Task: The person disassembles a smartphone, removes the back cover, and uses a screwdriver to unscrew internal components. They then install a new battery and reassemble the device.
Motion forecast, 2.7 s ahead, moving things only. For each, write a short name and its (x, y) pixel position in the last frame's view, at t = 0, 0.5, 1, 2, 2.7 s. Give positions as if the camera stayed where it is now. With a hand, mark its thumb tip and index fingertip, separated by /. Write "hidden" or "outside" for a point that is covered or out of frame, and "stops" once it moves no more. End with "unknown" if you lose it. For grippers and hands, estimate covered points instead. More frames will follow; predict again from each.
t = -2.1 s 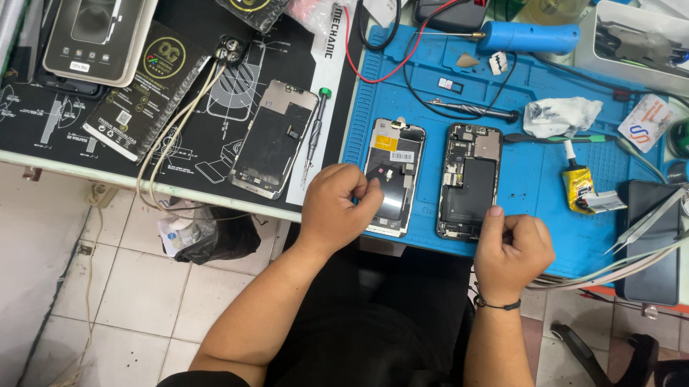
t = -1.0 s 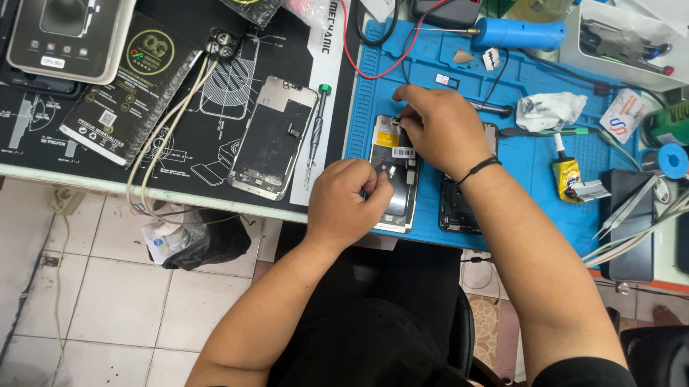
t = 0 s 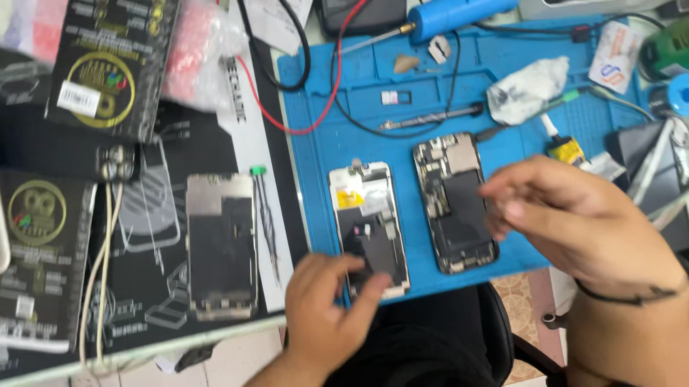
small sensor flex cable: (462, 213) (543, 194) (577, 167) (597, 196) (383, 230)
left hand: (387, 280)/(361, 266) (391, 273)/(369, 268) (354, 256)/(338, 259) (328, 234)/(312, 239) (352, 245)/(347, 243)
right hand: (513, 206)/(487, 190) (558, 193)/(539, 191) (579, 167)/(568, 161) (557, 179)/(542, 175) (388, 230)/(378, 220)

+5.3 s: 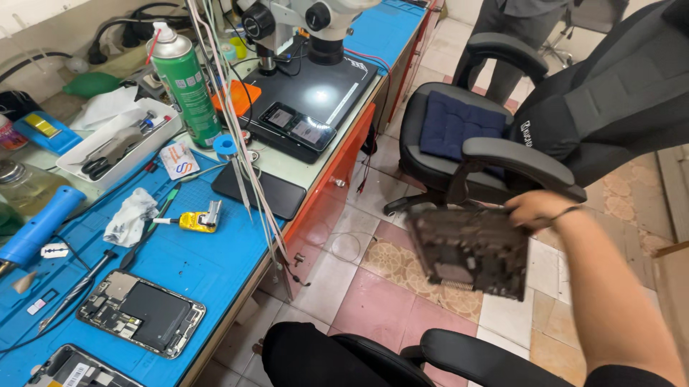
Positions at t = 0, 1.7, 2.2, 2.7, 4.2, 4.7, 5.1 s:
black laptop bottom cover: (469, 249) (513, 178) (396, 296) (316, 320) hidden hidden hidden
right hand: (507, 224)/(496, 215) (591, 162)/(586, 157) (427, 263)/(416, 254) (340, 302)/(333, 295) (269, 301)/(281, 298) (220, 297)/(230, 289) (220, 310)/(229, 299)

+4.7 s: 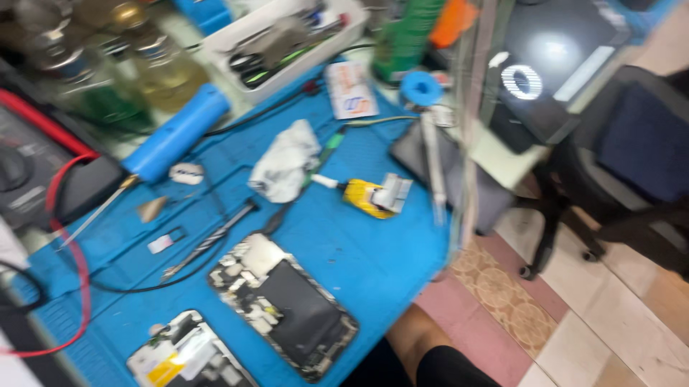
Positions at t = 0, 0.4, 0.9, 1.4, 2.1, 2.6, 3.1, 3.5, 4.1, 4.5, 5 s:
small sensor flex cable: outside outside outside outside outside outside outside outside outside (167, 326) (145, 341)
right hand: (307, 244)/(316, 237) (307, 261)/(316, 250) (342, 284)/(342, 267) (342, 282)/(339, 264) (338, 310)/(328, 287) outside (386, 249)/(384, 233) (338, 283)/(339, 269) (267, 385)/(234, 386) (208, 305)/(152, 287) (184, 316)/(130, 302)

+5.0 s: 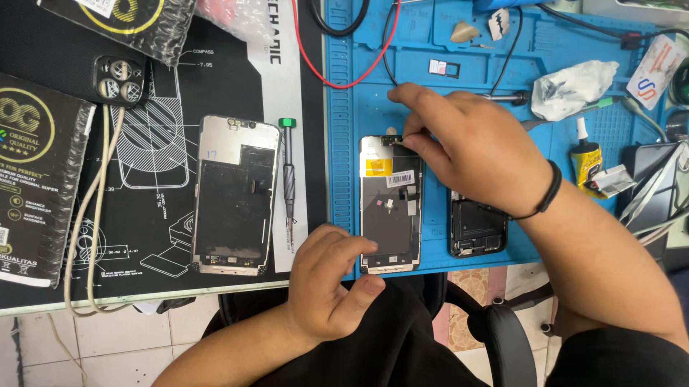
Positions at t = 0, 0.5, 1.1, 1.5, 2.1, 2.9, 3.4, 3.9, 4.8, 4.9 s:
right hand: (402, 142)/(393, 100) (396, 138)/(379, 100) (401, 135)/(383, 100) (417, 169)/(396, 143) (417, 164)/(396, 145) (413, 152)/(404, 136) (407, 152)/(402, 138) (411, 152)/(398, 136) (416, 170)/(399, 134) (416, 167)/(398, 133)

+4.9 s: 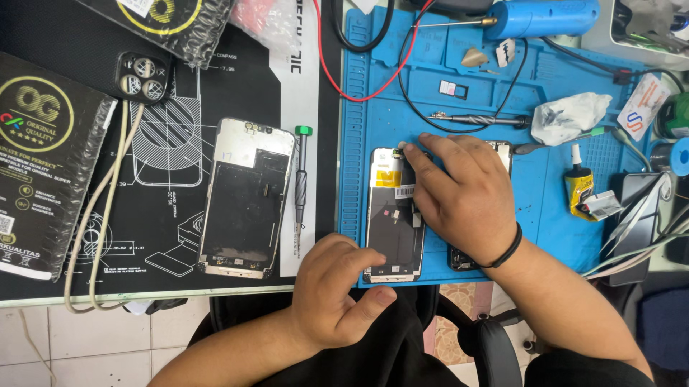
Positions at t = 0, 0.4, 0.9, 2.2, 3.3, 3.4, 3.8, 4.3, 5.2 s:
small sensor flex cable: (398, 153) (460, 155) hidden (562, 231) (444, 273) (442, 286) (413, 284) (451, 282) (433, 291)
left hand: (395, 296)/(382, 260) (379, 295)/(372, 260) (355, 286)/(348, 253) (372, 260)/(361, 247) (433, 278)/(395, 301) (423, 286)/(381, 306) (387, 285)/(355, 264) (442, 289)/(438, 237) (413, 293)/(375, 287)
right hand: (420, 181)/(406, 147) (463, 175)/(469, 163) outside (578, 240)/(571, 239) (417, 327)/(439, 281) (409, 338)/(430, 298) (459, 307)/(461, 286) (458, 277)/(458, 271) (421, 344)/(440, 309)

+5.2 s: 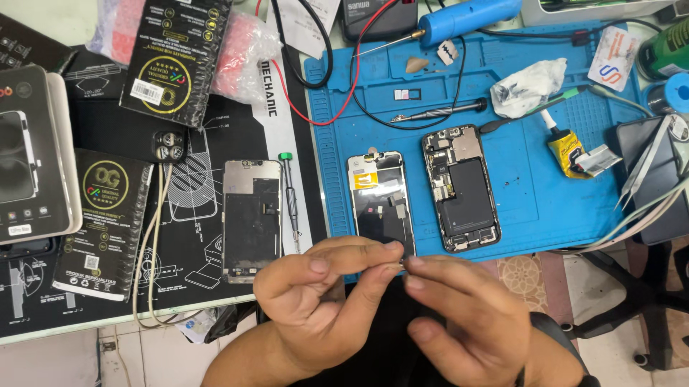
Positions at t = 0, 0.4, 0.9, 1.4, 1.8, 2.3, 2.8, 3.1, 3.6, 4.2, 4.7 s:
small sensor flex cable: (402, 262) (417, 280) (422, 281) (423, 277) (424, 276) (420, 265) (427, 268) (431, 270) (438, 273) (411, 259) (420, 265)
left hand: (386, 268)/(326, 255) (399, 283)/(358, 258) (419, 286)/(380, 265) (417, 280)/(402, 247) (413, 278)/(397, 224) (409, 273)/(386, 252) (414, 324)/(394, 287) (398, 299)/(378, 255) (427, 279)/(397, 236) (410, 271)/(351, 263) (403, 298)/(350, 257)
right hand: (411, 319)/(416, 280) (417, 304)/(434, 282) (419, 302)/(435, 283) (425, 297)/(433, 279) (426, 292)/(438, 277) (444, 287)/(426, 264) (565, 225)/(530, 273) (532, 276)/(508, 266) (450, 281)/(454, 226) (423, 316)/(433, 279) (442, 315)/(454, 295)

